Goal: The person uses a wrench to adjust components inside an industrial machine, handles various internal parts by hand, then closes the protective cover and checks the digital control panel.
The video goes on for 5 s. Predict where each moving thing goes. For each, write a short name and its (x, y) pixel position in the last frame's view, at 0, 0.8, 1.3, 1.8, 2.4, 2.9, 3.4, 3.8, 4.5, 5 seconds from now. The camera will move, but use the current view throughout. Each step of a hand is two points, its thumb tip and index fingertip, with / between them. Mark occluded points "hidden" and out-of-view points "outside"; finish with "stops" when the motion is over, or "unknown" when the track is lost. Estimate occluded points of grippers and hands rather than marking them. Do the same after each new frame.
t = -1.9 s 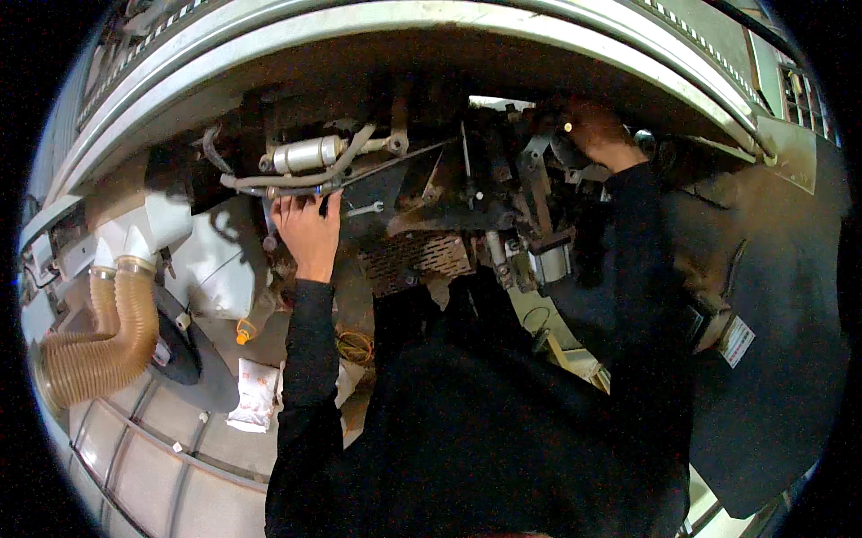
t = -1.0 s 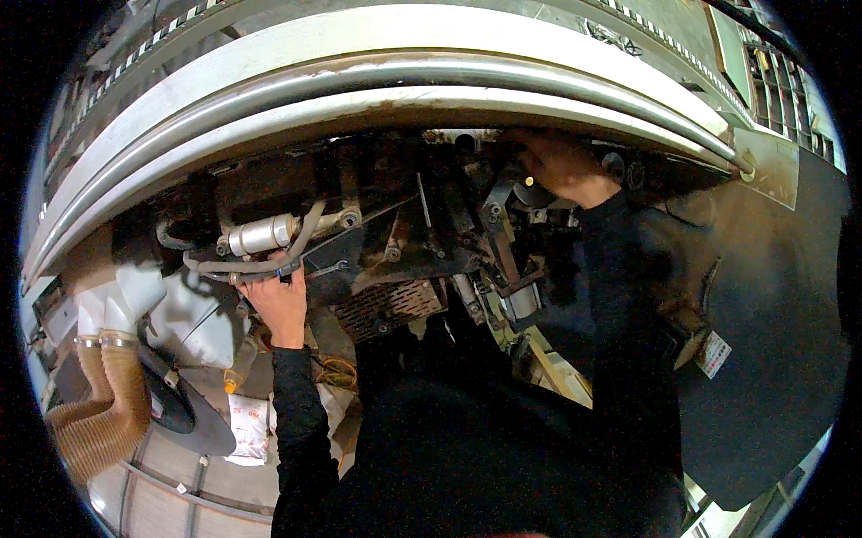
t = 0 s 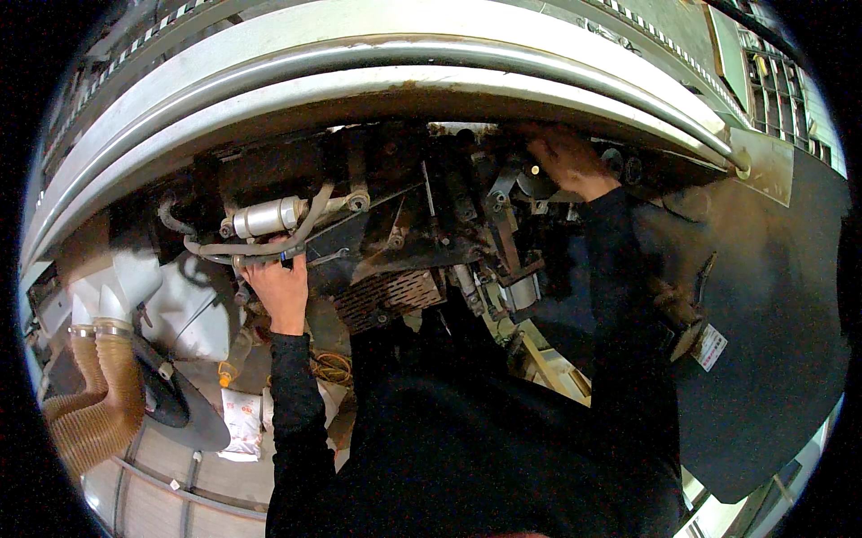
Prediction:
right hand: (529, 147)/(522, 137) (536, 152)/(530, 143) (532, 140)/(528, 129) (528, 145)/(520, 132) (557, 157)/(555, 139) (571, 166)/(570, 146) (566, 176)/(568, 160) (544, 273)/(518, 244) (340, 236)/(356, 214) (338, 250)/(354, 222)

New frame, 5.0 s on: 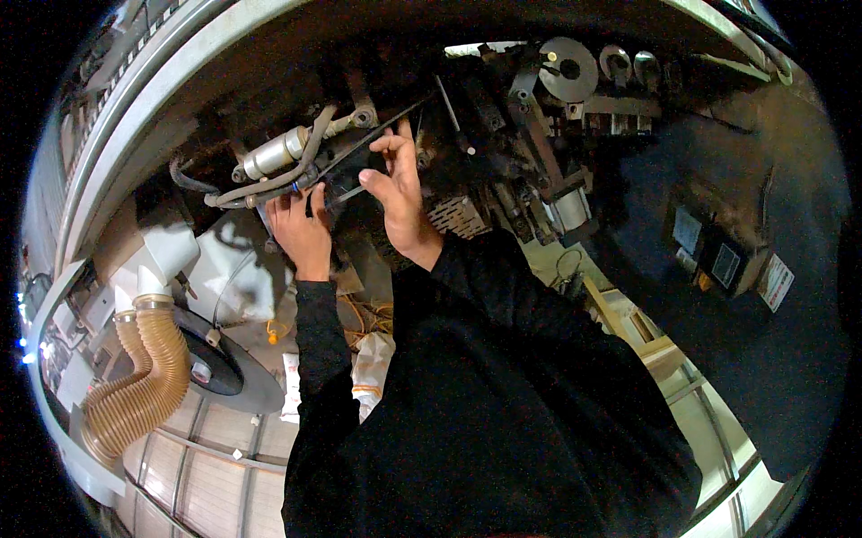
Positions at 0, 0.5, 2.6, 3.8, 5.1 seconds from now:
left hand: (320, 186)/(309, 184) (318, 193)/(310, 187) (326, 181)/(306, 171) (329, 180)/(307, 173) (335, 201)/(323, 197)
right hand: (358, 179)/(373, 149) (357, 177)/(377, 142) (552, 47)/(548, 41) (553, 47)/(552, 41) (620, 83)/(609, 72)

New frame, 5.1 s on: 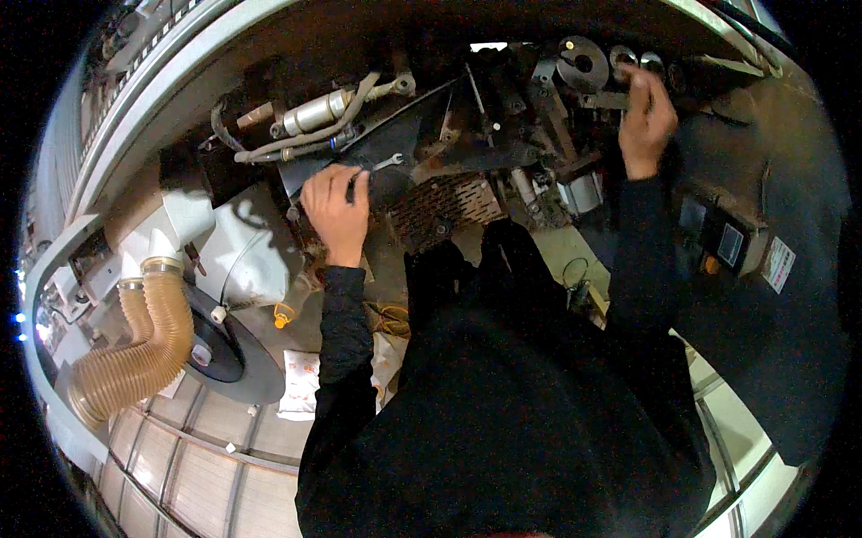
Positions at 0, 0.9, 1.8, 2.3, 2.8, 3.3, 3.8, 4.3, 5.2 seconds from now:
small silver open-end wrench: (381, 165) (486, 178) (523, 56) (530, 57) (521, 50) (531, 43) (560, 57) (359, 228) hidden
left hand: (363, 174)/(352, 170) (479, 206)/(471, 194) (552, 77)/(539, 69) (552, 83)/(542, 74) (545, 67)/(538, 55) (549, 70)/(548, 48) (555, 75)/(546, 56) (375, 253)/(369, 235) (412, 222)/(416, 225)
right hand: (629, 77)/(619, 70) (514, 201)/(510, 182) (540, 52)/(553, 35) (543, 52)/(551, 33) (539, 51)/(539, 33) (546, 54)/(544, 38) (571, 90)/(593, 66) (588, 249)/(590, 236) (458, 456)/(451, 447)

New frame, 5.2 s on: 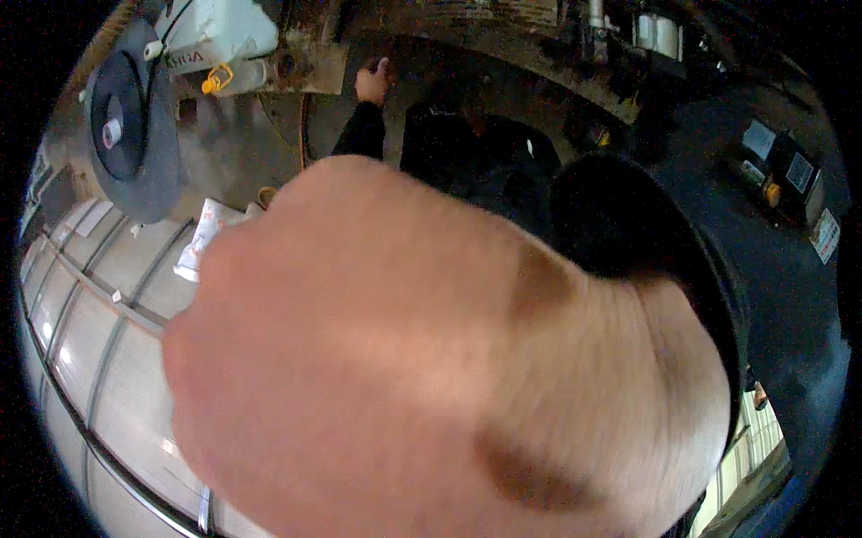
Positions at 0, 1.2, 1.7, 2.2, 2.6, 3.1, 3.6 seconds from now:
left hand: (382, 61)/(384, 70) (231, 247)/(235, 241) (207, 316)/(209, 303) (101, 339)/(98, 320) (86, 281)/(87, 276) (56, 244)/(58, 237) unknown
right hand: (357, 314)/(346, 281) (205, 268)/(192, 248) (118, 328)/(102, 306) (131, 303)/(139, 297) (86, 263)/(88, 251) (45, 222)/(47, 210) unknown

